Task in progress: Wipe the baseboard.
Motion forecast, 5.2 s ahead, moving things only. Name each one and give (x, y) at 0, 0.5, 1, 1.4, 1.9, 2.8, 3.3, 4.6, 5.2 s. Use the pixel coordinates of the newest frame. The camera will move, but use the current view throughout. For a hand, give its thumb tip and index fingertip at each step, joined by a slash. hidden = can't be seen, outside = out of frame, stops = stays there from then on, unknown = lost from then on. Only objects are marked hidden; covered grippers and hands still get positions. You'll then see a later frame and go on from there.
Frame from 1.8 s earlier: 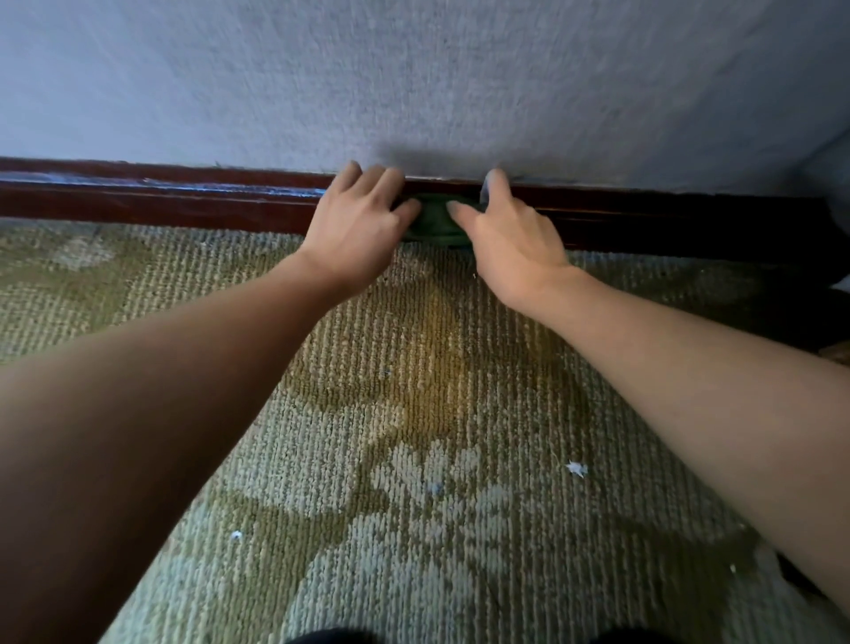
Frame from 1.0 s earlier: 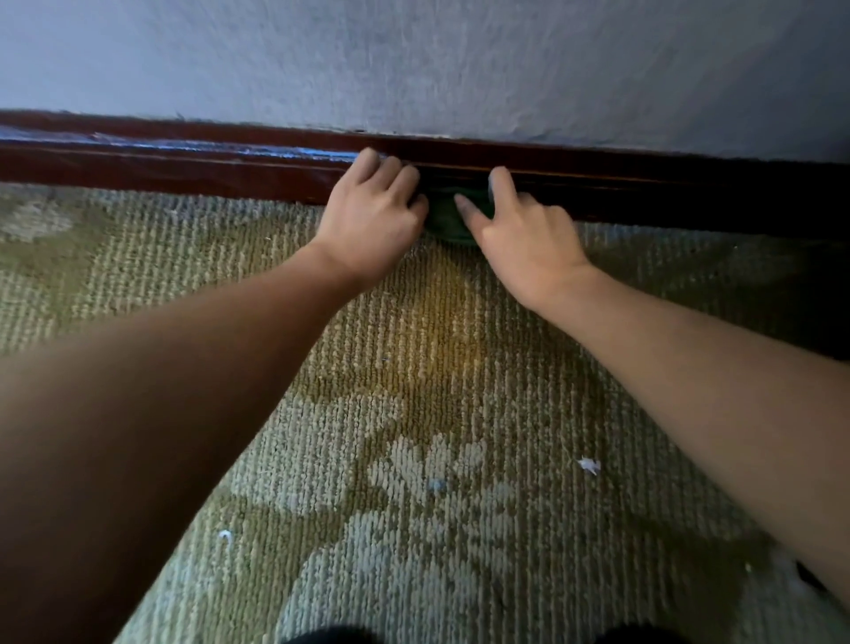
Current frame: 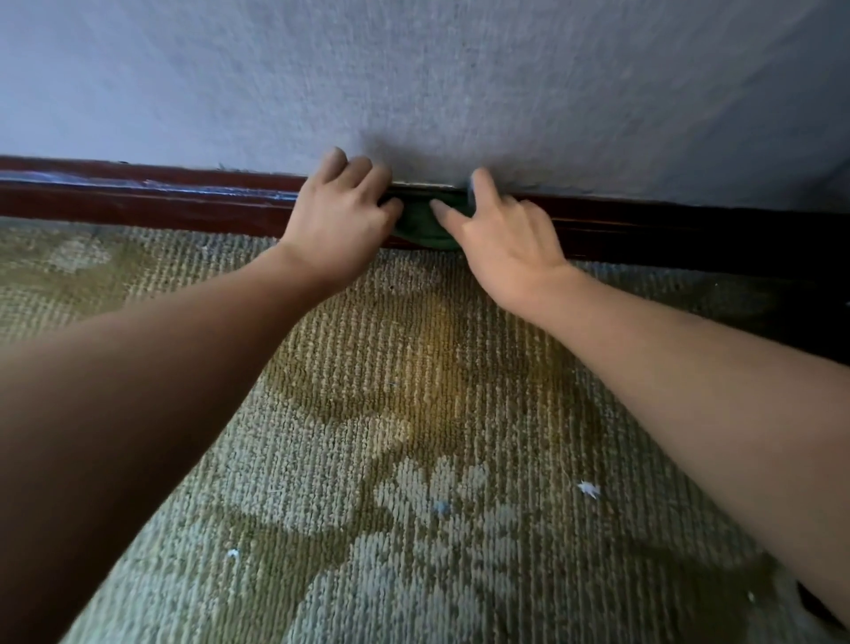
dark green cleaning cloth: (421, 220) (418, 237) (405, 226) (406, 252) (418, 229) (414, 260) (384, 253) (364, 219) (367, 218)
left hand: (365, 213)/(368, 219) (372, 219)/(381, 216) (349, 227)/(362, 215) (351, 246)/(366, 239) (380, 223)/(381, 225) (368, 253)/(367, 262) (339, 249)/(336, 259) (307, 225)/(320, 213) (312, 225)/(332, 199)
right hand: (460, 222)/(444, 182) (469, 247)/(433, 206) (450, 238)/(422, 200) (444, 265)/(422, 231) (469, 243)/(436, 188) (453, 270)/(429, 228) (440, 278)/(398, 238) (409, 240)/(381, 188) (413, 243)/(378, 185)

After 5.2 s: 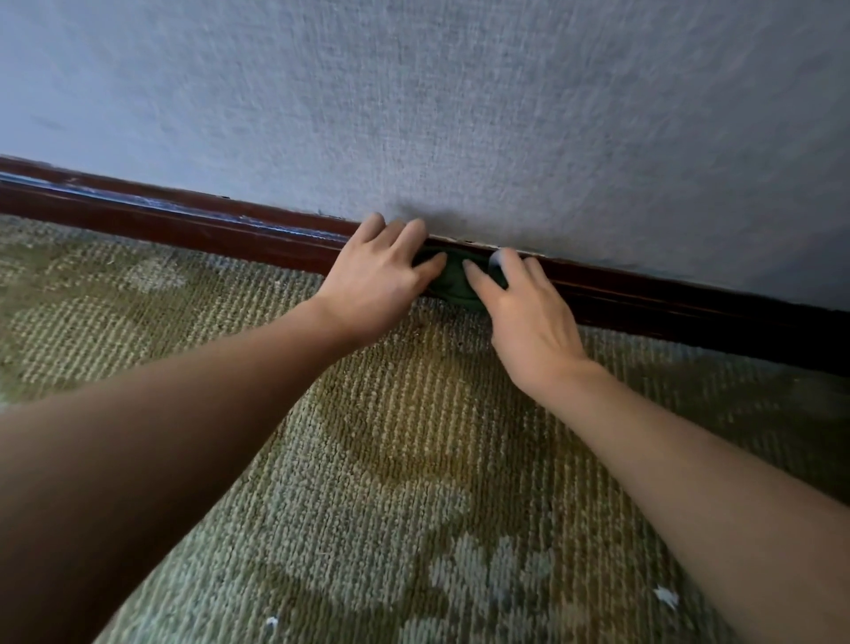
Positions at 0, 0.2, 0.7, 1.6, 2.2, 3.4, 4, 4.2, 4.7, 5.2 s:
dark green cleaning cloth: (453, 276) (452, 283) (447, 278) (437, 277) (415, 266) (414, 270) (416, 272) (413, 282) (410, 324) (404, 327)
left hand: (397, 277)/(421, 255) (399, 285)/(421, 263) (400, 279)/(418, 263) (384, 276)/(403, 265) (364, 264)/(383, 252) (374, 255)/(387, 246) (361, 275)/(381, 263) (364, 284)/(380, 276) (359, 329)/(376, 319) (348, 332)/(369, 321)
right hand: (496, 306)/(468, 246) (490, 307)/(465, 252) (475, 278)/(469, 259) (460, 276)/(456, 254) (446, 280)/(434, 236) (428, 255)/(451, 261) (446, 276)/(434, 233) (433, 268)/(436, 262) (436, 324)/(420, 294) (431, 326)/(418, 301)

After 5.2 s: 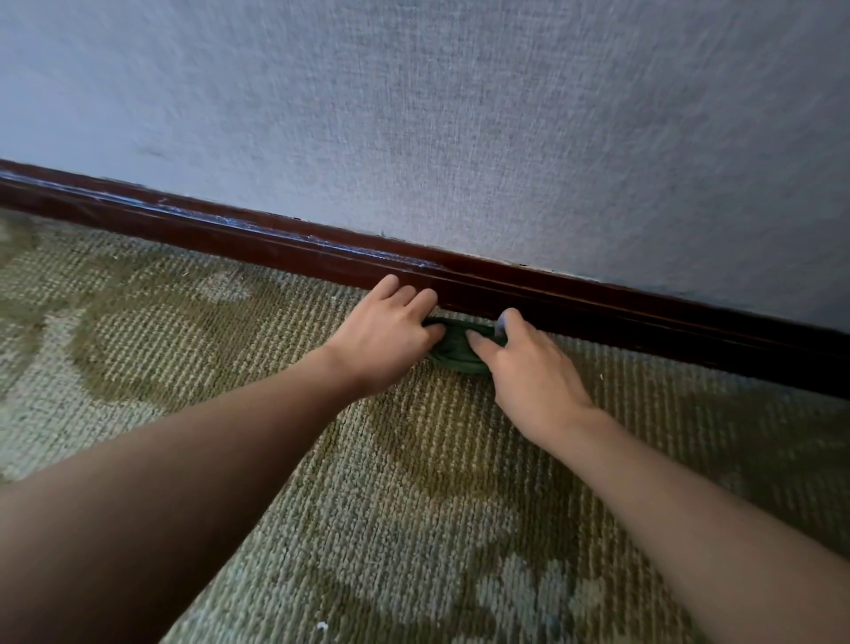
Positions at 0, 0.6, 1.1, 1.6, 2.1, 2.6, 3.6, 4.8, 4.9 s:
dark green cleaning cloth: (456, 345) (457, 349) (458, 350) (457, 363) (455, 367) (435, 277) (463, 288) (440, 334) (439, 334)
left hand: (402, 347)/(422, 338) (404, 350)/(423, 340) (407, 349)/(423, 341) (423, 350)/(436, 344) (418, 356)/(428, 350) (378, 282)/(397, 261) (418, 280)/(426, 273) (390, 337)/(401, 328) (385, 342)/(396, 329)
right hand: (483, 345)/(470, 321) (492, 362)/(468, 315) (483, 354)/(470, 323) (482, 364)/(472, 342) (479, 373)/(471, 346) (468, 285)/(455, 241) (487, 281)/(489, 273) (486, 362)/(454, 319) (478, 354)/(458, 321)

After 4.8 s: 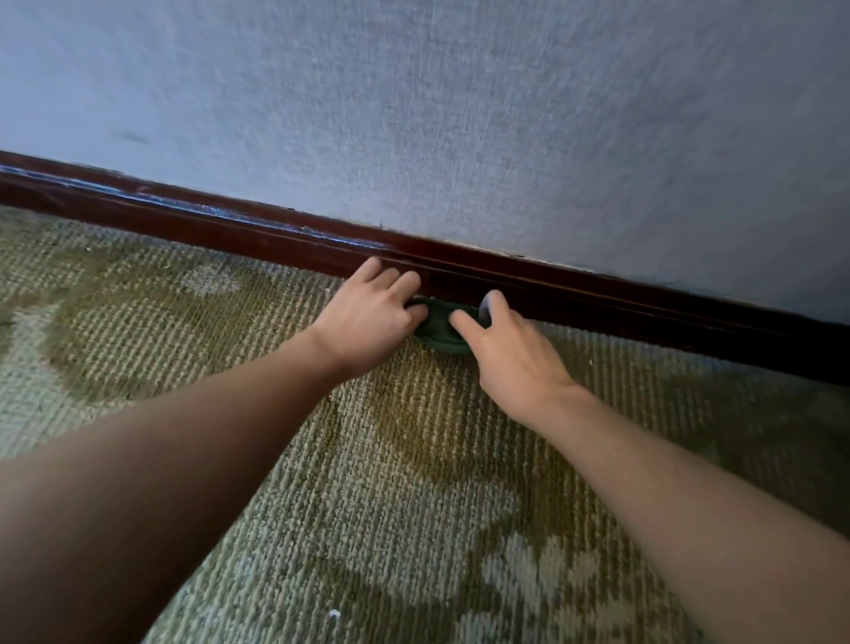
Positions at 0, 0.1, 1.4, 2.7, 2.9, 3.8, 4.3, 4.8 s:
dark green cleaning cloth: (440, 324) (439, 324) (393, 306) (369, 261) (369, 266) (378, 288) (376, 280) (346, 281)
left hand: (391, 328)/(401, 319) (386, 333)/(396, 320) (329, 318)/(340, 310) (320, 265)/(339, 250) (329, 259)/(340, 250) (345, 276)/(361, 271) (320, 281)/(342, 270) (293, 276)/(315, 261)
right hand: (486, 351)/(454, 310) (478, 343)/(458, 311) (419, 313)/(412, 300) (410, 282)/(376, 228) (404, 278)/(376, 229) (411, 299)/(385, 255) (415, 296)/(385, 245) (396, 295)/(354, 242)

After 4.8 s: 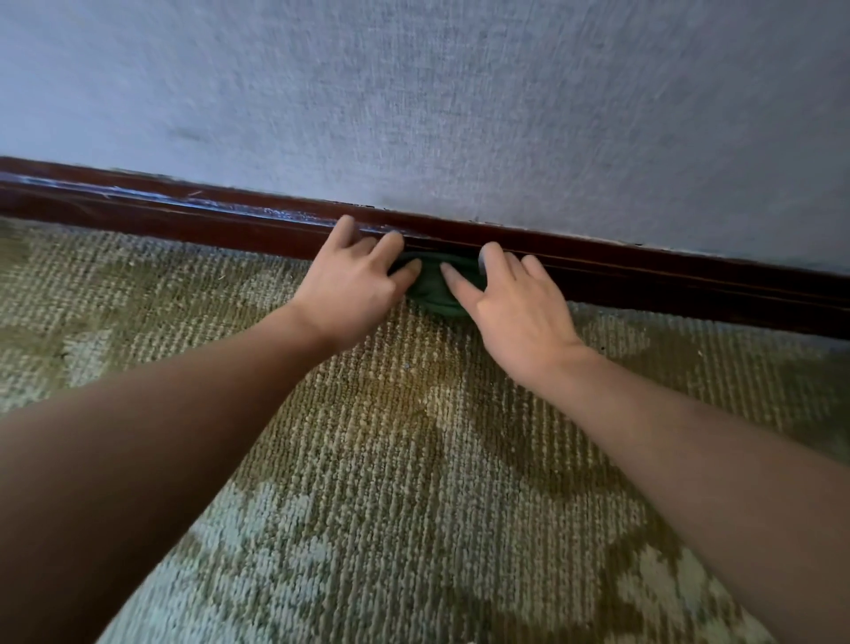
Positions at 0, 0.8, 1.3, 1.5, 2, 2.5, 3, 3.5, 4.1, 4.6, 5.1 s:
dark green cleaning cloth: (434, 284) (417, 269) (409, 288) (402, 280) (378, 251) (380, 260) (379, 283) (400, 232) (410, 246) (402, 253) (424, 257)
left hand: (374, 282)/(397, 264) (358, 267)/(375, 257) (370, 274)/(389, 257) (345, 273)/(364, 255) (324, 251)/(339, 238) (335, 243)/(345, 243) (330, 275)/(341, 275) (339, 226)/(348, 233) (349, 232)/(359, 241) (346, 243)/(358, 244) (367, 249)/(376, 248)
right hand: (493, 296)/(443, 239) (471, 281)/(423, 225) (450, 294)/(418, 249) (455, 289)/(411, 234) (429, 264)/(385, 207) (435, 270)/(384, 219) (417, 281)/(380, 242) (457, 232)/(413, 184) (464, 257)/(416, 201) (463, 271)/(412, 211) (480, 276)/(432, 213)

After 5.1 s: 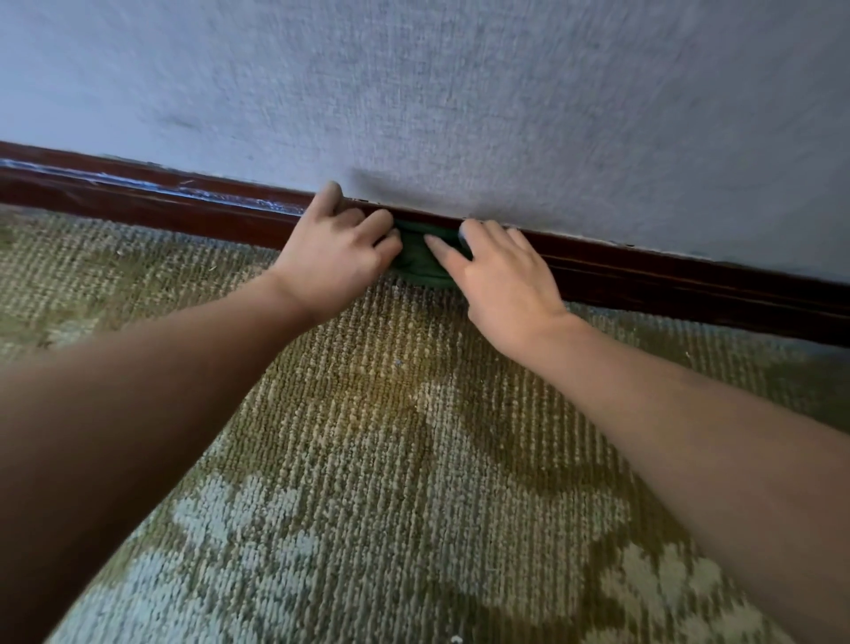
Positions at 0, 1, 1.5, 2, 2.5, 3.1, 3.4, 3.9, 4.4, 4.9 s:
dark green cleaning cloth: (417, 254) (361, 269) (324, 247) (282, 221) (287, 226) (296, 229) (293, 230) (312, 234) (312, 236) (291, 247)
left hand: (359, 244)/(369, 243) (314, 251)/(310, 250) (301, 231)/(291, 233) (238, 214)/(254, 221) (229, 235)/(272, 235) (263, 238)/(292, 232) (267, 233)/(287, 234) (283, 248)/(308, 250) (274, 241)/(304, 240) (256, 257)/(284, 264)
right hand: (472, 274)/(426, 210) (398, 267)/(368, 237) (376, 274)/(349, 259) (331, 235)/(326, 217) (326, 246)/(328, 228) (312, 243)/(317, 230) (317, 246)/(316, 228) (332, 249)/(337, 236) (330, 246)/(335, 236) (313, 258)/(317, 247)

